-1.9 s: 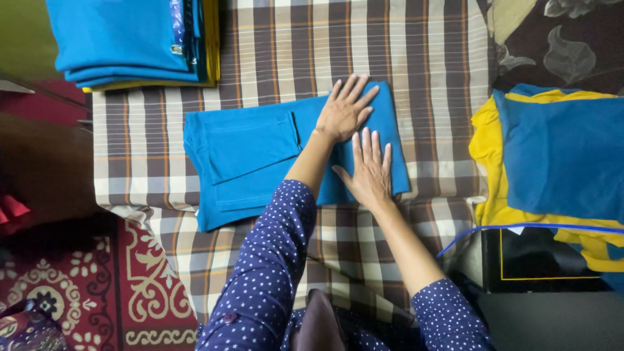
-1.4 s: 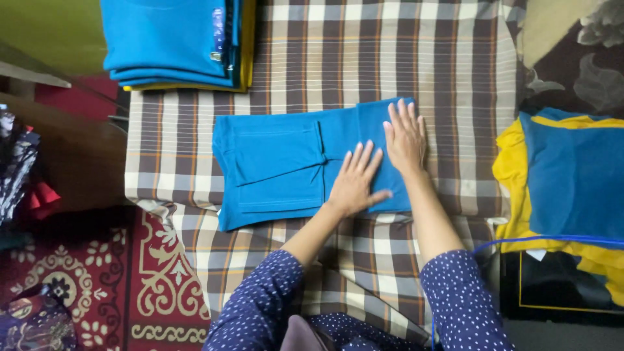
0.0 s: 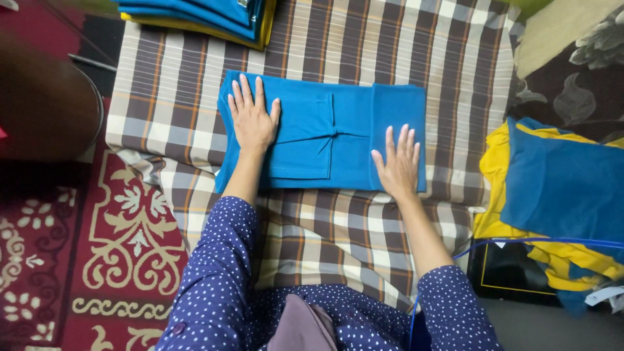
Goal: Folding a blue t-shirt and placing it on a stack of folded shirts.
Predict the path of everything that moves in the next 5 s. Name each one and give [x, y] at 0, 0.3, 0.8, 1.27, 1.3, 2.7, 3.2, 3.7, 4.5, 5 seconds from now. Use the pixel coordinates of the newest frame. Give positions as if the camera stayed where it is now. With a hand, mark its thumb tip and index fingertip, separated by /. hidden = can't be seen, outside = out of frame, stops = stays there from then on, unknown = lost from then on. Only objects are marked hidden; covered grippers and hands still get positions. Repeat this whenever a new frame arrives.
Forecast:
blue t-shirt with white tag: [322, 136] [322, 136] [322, 136] [322, 136] [322, 136] [322, 136] [338, 134] [376, 132] [388, 140] [408, 129]
left hand: [279, 101]/[259, 79] [277, 100]/[258, 78] [275, 100]/[256, 77] [354, 119]/[340, 91] [355, 119]/[340, 90] [270, 91]/[251, 69] [274, 75]/[273, 89] [317, 26]/[329, 60] [400, 81]/[383, 70] [356, 124]/[343, 129]
right hand: [372, 155]/[386, 129] [373, 144]/[387, 120] [369, 101]/[386, 78] [373, 115]/[387, 95] [373, 116]/[387, 95] [336, 115]/[343, 92] [272, 181]/[247, 149] [386, 138]/[366, 126] [427, 184]/[435, 181] [473, 102]/[495, 93]

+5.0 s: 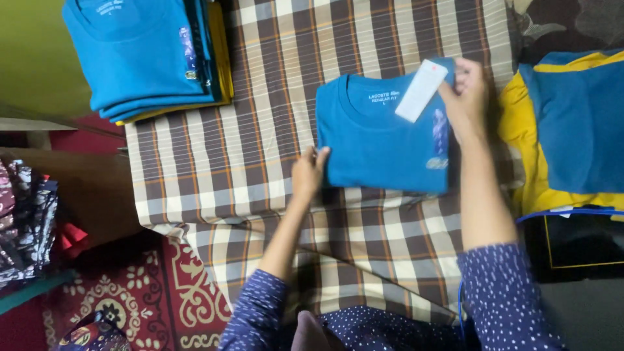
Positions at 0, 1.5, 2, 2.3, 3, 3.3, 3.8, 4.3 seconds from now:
left hand: [326, 148]/[319, 156] [376, 122]/[373, 99] [379, 94]/[346, 74] [362, 102]/[334, 82] [341, 175]/[319, 153] [336, 176]/[322, 157] [325, 177]/[318, 169] [305, 180]/[296, 171]
right hand: [431, 86]/[452, 67] [378, 125]/[380, 102] [387, 117]/[402, 93] [385, 117]/[400, 94] [357, 145]/[360, 120] [321, 144]/[321, 118] [308, 118]/[312, 90] [303, 170]/[292, 149]

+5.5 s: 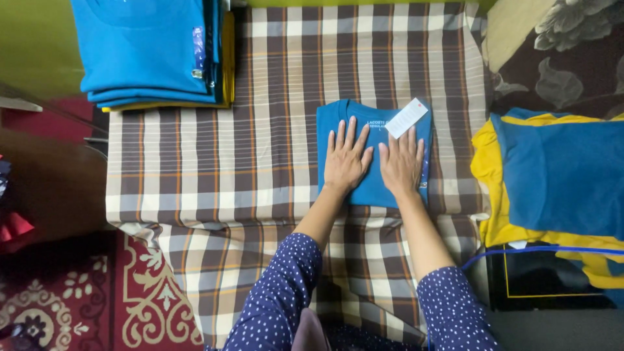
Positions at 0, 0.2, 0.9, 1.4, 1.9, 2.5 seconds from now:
left hand: [372, 149]/[368, 125] [372, 148]/[368, 124] [377, 137]/[368, 113] [385, 122]/[370, 99] [366, 145]/[351, 119] [334, 140]/[314, 136]
right hand: [380, 145]/[391, 128] [381, 141]/[393, 125] [384, 136]/[397, 126] [385, 134]/[398, 125] [393, 145]/[406, 132] [405, 147]/[431, 132]

